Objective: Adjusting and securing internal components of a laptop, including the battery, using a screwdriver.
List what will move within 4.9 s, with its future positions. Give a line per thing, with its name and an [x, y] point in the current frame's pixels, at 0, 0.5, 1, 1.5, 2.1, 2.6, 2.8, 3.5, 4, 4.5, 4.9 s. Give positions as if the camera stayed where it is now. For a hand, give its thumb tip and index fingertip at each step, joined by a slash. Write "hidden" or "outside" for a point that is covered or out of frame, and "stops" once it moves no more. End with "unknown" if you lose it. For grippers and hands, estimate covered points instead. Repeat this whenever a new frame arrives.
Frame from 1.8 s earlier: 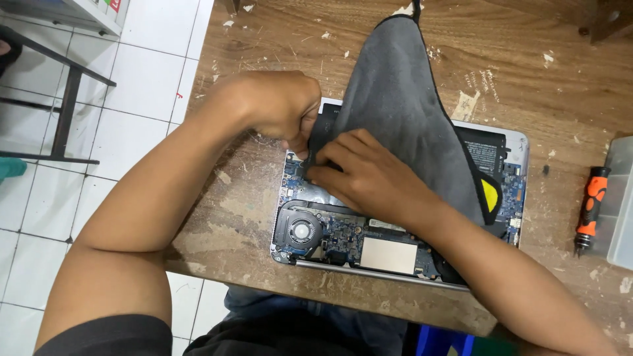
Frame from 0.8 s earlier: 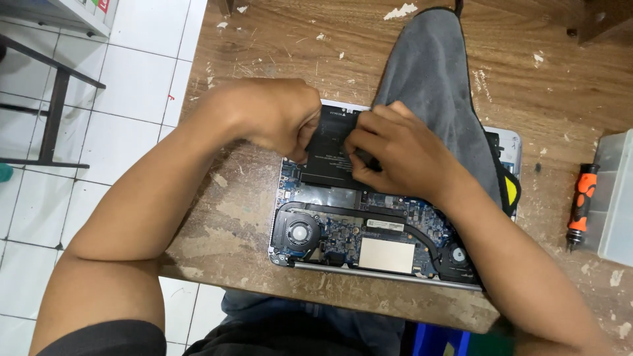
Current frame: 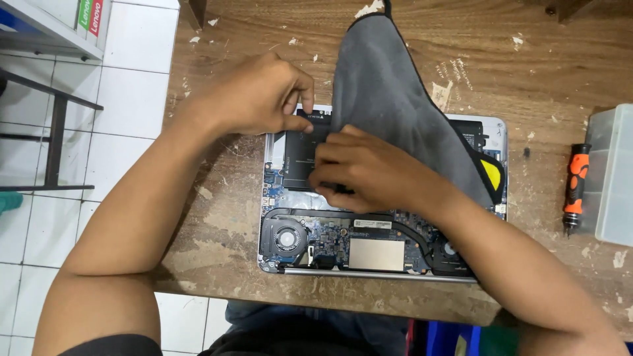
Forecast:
gray and yellow microfiber cloth: [396, 114] [410, 101] [381, 96] [413, 92] [452, 94] [404, 111] [423, 97] [392, 99] [411, 103] [409, 101] [427, 87]
left hand: [305, 134]/[300, 118] [320, 109]/[306, 102] [308, 103]/[303, 104] [315, 94]/[301, 104] [321, 105]/[307, 105] [335, 108]/[326, 106] [335, 104]/[333, 103] [346, 102]/[342, 107] [347, 132]/[346, 133] [339, 147]/[346, 137] [335, 167]/[332, 157]
right hand: [316, 186]/[316, 186] [308, 142]/[310, 137] [299, 155]/[284, 146] [319, 120]/[311, 106] [352, 128]/[348, 116] [329, 175]/[324, 177] [332, 136]/[325, 122] [349, 193]/[342, 199] [367, 191]/[360, 198] [367, 191]/[364, 195] [375, 169]/[374, 174]

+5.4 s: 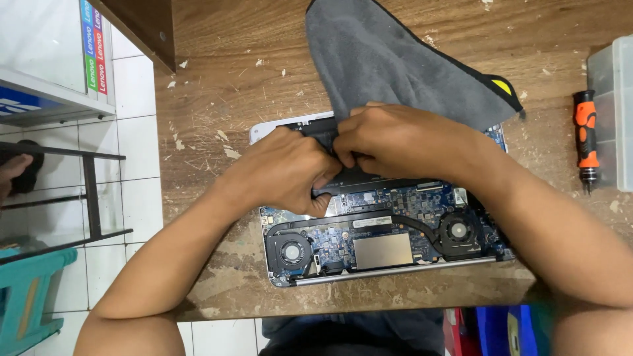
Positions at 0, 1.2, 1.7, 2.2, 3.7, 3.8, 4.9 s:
gray and yellow microfiber cloth: [391, 76] [396, 87] [439, 70] [413, 86] [439, 80] [436, 82] [445, 85]
silver laptop with exposed internals: [384, 188] [378, 172] stops
left hand: [322, 201]/[312, 188] [295, 163]/[298, 159] [296, 164]/[301, 160] [293, 138]/[303, 130] [329, 131]/[332, 137] [331, 132]/[333, 138] [333, 131]/[337, 138]
right hand: [363, 166]/[357, 170] [336, 171]/[335, 161] [361, 144]/[365, 134] [320, 150]/[317, 137] [358, 165]/[357, 156] [357, 165]/[356, 159] [366, 166]/[364, 160]

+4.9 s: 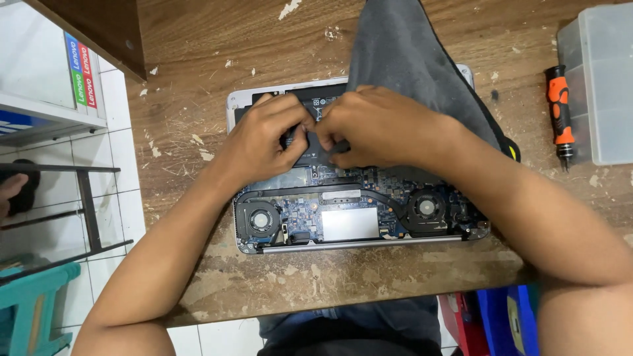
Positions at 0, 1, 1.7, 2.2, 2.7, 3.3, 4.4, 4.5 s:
gray and yellow microfiber cloth: [410, 71] [419, 75] [415, 74] [415, 74] [402, 83] [417, 70] [402, 85] [395, 89]
silver laptop with exposed internals: [356, 160] [357, 160] [356, 161] [356, 161] [357, 175] stops
left hand: [303, 126]/[308, 133] [304, 125]/[306, 134] [304, 123]/[310, 115] [306, 118]/[308, 100] [308, 121]/[303, 110] [294, 115]/[300, 108] [311, 123]/[314, 111] [309, 123]/[314, 111]
right hand: [340, 159]/[337, 153] [329, 147]/[332, 140] [337, 153]/[336, 147] [330, 147]/[334, 149] [323, 172]/[325, 170] [314, 123]/[314, 113] [337, 176]/[340, 179] [323, 181]/[329, 180]

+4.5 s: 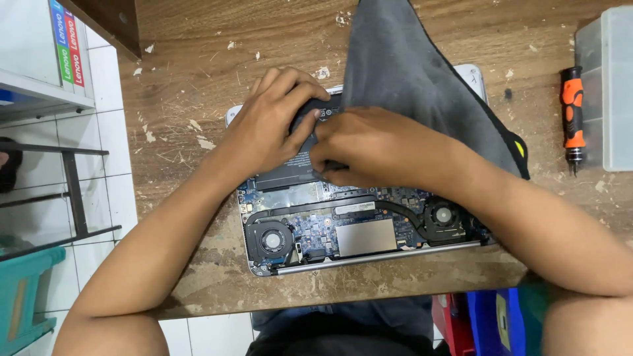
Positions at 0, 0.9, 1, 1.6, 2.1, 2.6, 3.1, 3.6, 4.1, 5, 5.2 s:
gray and yellow microfiber cloth: [410, 81] [421, 78] [423, 78] [425, 77] [432, 69] [450, 67] [455, 66] [455, 66] [427, 84] [419, 71] [396, 89]
left hand: [317, 112]/[322, 100] [318, 115]/[324, 99] [318, 116]/[326, 99] [318, 114]/[323, 100] [315, 110]/[321, 100] [306, 106]/[321, 83] [309, 108]/[321, 75] [317, 110]/[325, 92] [315, 112]/[327, 94] [293, 113]/[322, 72] [296, 108]/[322, 69]
right hand: [328, 175]/[334, 174] [344, 170]/[347, 169] [357, 166]/[358, 169] [332, 153]/[333, 149] [328, 137]/[330, 134] [324, 99]/[328, 84] [328, 97]/[338, 84] [379, 148]/[378, 152] [335, 173]/[338, 171] [330, 143]/[323, 136] [347, 178]/[327, 182]

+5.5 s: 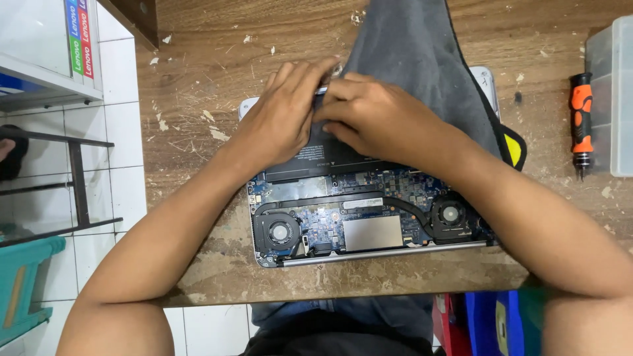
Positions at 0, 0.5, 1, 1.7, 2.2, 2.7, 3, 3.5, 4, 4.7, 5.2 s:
gray and yellow microfiber cloth: [420, 71] [451, 62] [476, 55] [445, 63] [470, 63] [475, 63] [449, 69] [437, 77] [472, 58] [442, 75] [419, 92]
left hand: [315, 112]/[334, 60] [303, 111]/[338, 56] [303, 109]/[340, 86] [308, 108]/[342, 86] [315, 106]/[342, 85] [308, 107]/[341, 85] [312, 107]/[342, 86] [321, 111]/[345, 74] [307, 107]/[343, 77] [310, 108]/[340, 87] [304, 103]/[337, 82]
right hand: [327, 129]/[317, 121] [347, 94]/[343, 81] [390, 91]/[388, 95] [386, 139]/[369, 144] [390, 111]/[383, 119] [376, 95]/[374, 97] [366, 132]/[357, 139] [332, 126]/[335, 126] [376, 110]/[371, 107] [379, 150]/[378, 159] [314, 144]/[315, 140]

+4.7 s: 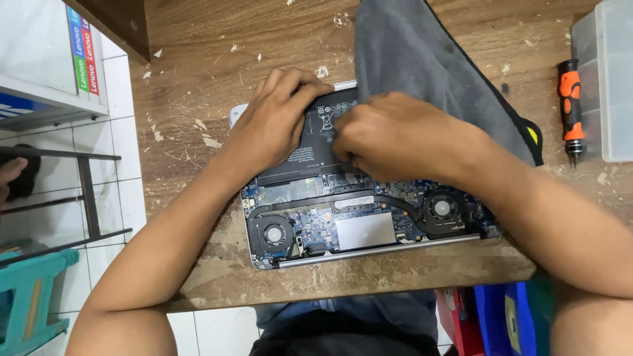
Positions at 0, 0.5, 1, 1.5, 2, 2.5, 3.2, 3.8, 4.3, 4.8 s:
gray and yellow microfiber cloth: [423, 71] [403, 89] [382, 91] [437, 64] [452, 55] [451, 49] [439, 57] [423, 65] [421, 59] [427, 47]
silver laptop with exposed internals: [364, 165] [361, 164] [361, 166] [364, 166] [365, 166] [363, 166] [345, 168] [331, 164] stops
left hand: [298, 111]/[325, 89] [292, 107]/[322, 85] [288, 92]/[316, 83] [318, 111]/[325, 90] [350, 179]/[355, 99] [337, 179]/[354, 100] [318, 186]/[331, 83] [304, 184]/[315, 80] [342, 165]/[334, 88] [348, 174]/[346, 88]
right hand: [367, 149]/[367, 157] [303, 146]/[304, 142] [312, 168]/[307, 170] [402, 151]/[383, 159] [424, 137]/[405, 151] [441, 133]/[420, 150] [421, 137]/[402, 155] [344, 143]/[331, 148] [352, 136]/[341, 143] [378, 140]/[362, 145]

